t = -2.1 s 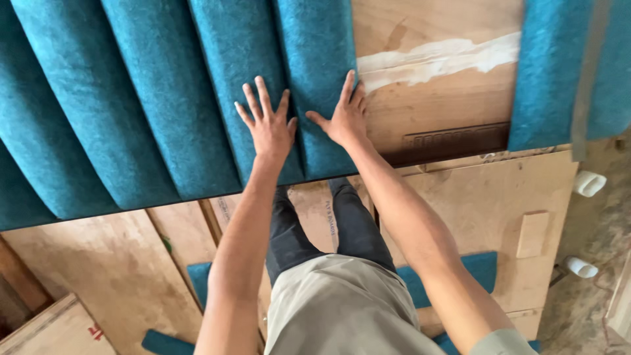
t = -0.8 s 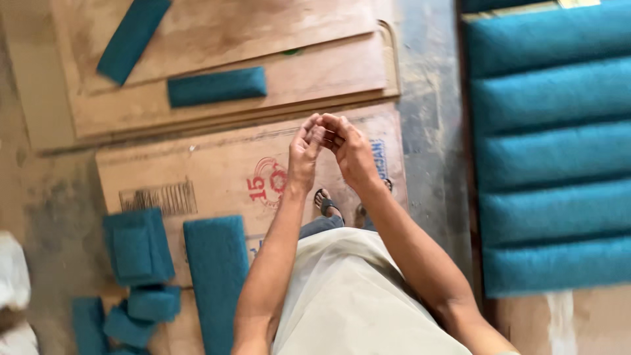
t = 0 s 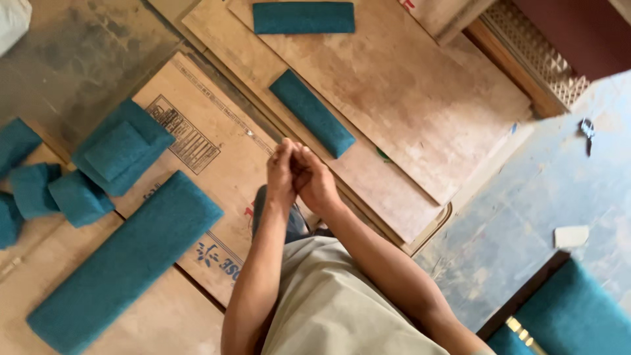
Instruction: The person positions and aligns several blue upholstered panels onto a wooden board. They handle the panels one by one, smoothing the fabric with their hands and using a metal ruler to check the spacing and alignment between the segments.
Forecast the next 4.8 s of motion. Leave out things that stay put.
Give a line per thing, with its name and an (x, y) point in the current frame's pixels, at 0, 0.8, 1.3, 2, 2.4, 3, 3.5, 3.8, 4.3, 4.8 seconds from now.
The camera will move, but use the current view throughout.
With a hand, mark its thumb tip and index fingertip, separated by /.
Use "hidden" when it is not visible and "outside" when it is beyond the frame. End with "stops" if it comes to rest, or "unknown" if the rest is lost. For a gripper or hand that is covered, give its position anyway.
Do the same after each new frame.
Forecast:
left hand: (284, 140)/(294, 148) (250, 27)/(259, 33) outside outside outside outside outside outside outside outside
right hand: (307, 148)/(294, 144) (295, 39)/(296, 43) outside outside outside outside outside outside outside (317, 22)/(299, 42)

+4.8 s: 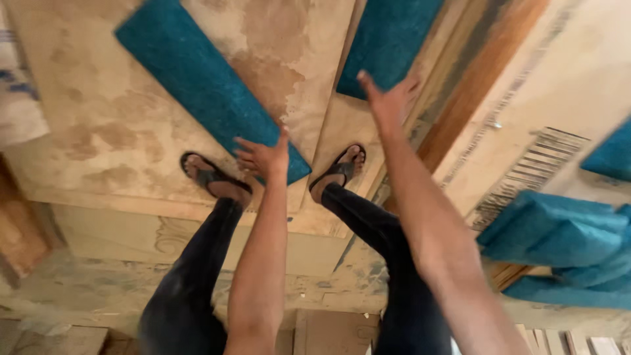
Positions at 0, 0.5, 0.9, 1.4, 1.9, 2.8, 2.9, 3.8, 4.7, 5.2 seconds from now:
teal upholstered panel with plywood back: (210, 91) (210, 91) (206, 92) (200, 82) (218, 84) (164, 117) (160, 109) (165, 118) (25, 59) hidden
teal upholstered panel with plywood back: (391, 37) (398, 10) (442, 2) (383, 30) (379, 46) (379, 46) (379, 46) (413, 77) (546, 80) outside
left hand: (283, 130)/(230, 139) (259, 117)/(203, 145) (257, 120)/(205, 134) (268, 106)/(208, 125) (260, 120)/(215, 130) (242, 119)/(267, 107) (241, 106)/(270, 92) (222, 98)/(240, 72) (262, 178)/(306, 123) unknown
right hand: (359, 78)/(419, 72) (361, 37)/(441, 22) (399, 57)/(484, 36) (341, 66)/(414, 59) (283, 128)/(291, 102) (215, 195)/(225, 140) (222, 196)/(231, 143) (394, 78)/(444, 56) (550, 188)/(565, 149) outside

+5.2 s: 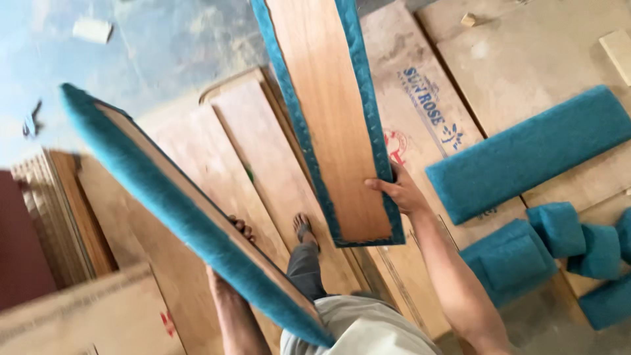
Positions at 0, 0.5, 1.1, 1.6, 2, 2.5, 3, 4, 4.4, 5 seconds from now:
teal upholstered panel with plywood back: (192, 212) (229, 45) outside outside outside stops
teal upholstered panel with plywood back: (330, 113) (393, 13) outside outside outside outside outside outside outside outside
left hand: (212, 239)/(226, 221) (196, 23)/(214, 32) outside outside outside outside outside outside outside outside
right hand: (368, 184)/(368, 166) (412, 64)/(420, 56) outside outside outside outside outside outside outside outside

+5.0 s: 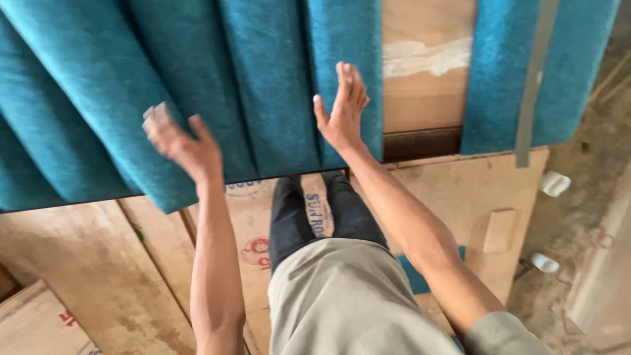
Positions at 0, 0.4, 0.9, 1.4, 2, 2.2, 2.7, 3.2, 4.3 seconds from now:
teal upholstered panel with plywood back: (99, 84) (122, 91) (206, 92) (503, 111) (582, 138) (572, 143) (530, 109) (624, 103) (444, 77)
left hand: (195, 117)/(161, 107) (134, 155)/(152, 163) (241, 157)/(242, 154) (488, 180)/(507, 162) (427, 164)/(434, 145) (420, 163)/(428, 145) (472, 141)/(490, 101) (575, 159)/(510, 104) (390, 145)/(378, 113)
right hand: (319, 97)/(342, 70) (191, 177)/(207, 133) (277, 126)/(296, 118) (482, 124)/(437, 130) (531, 135)/(499, 146) (517, 140)/(483, 149) (566, 137)/(593, 75) outside (444, 99)/(472, 73)

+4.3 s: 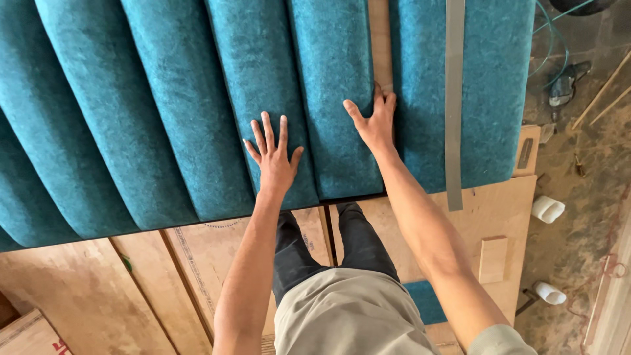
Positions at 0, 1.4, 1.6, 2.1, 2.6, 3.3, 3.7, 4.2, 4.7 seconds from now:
teal upholstered panel with plywood back: (338, 84) (363, 112) (364, 103) (461, 119) stops
left hand: (301, 149)/(283, 118) (301, 173)/(296, 138) (298, 171)/(293, 137) (147, 186)/(135, 176) (39, 180)/(8, 175) (12, 167)/outside (20, 140)/(3, 149) (482, 105)/(471, 98) (489, 113)/(481, 99)
right hand: (345, 105)/(374, 82) (340, 120)/(392, 86) (337, 120)/(392, 86) (189, 172)/(190, 135) (29, 172)/(8, 145) (14, 170)/outside (132, 91)/(128, 63) (481, 98)/(501, 104) (495, 80)/(499, 97)

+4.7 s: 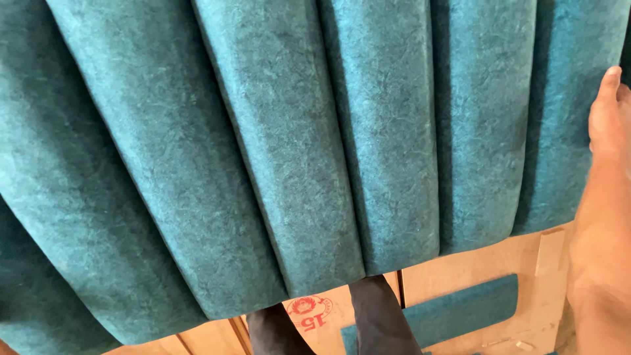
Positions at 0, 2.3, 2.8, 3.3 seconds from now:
left hand: (588, 109)/(578, 92) outside outside outside

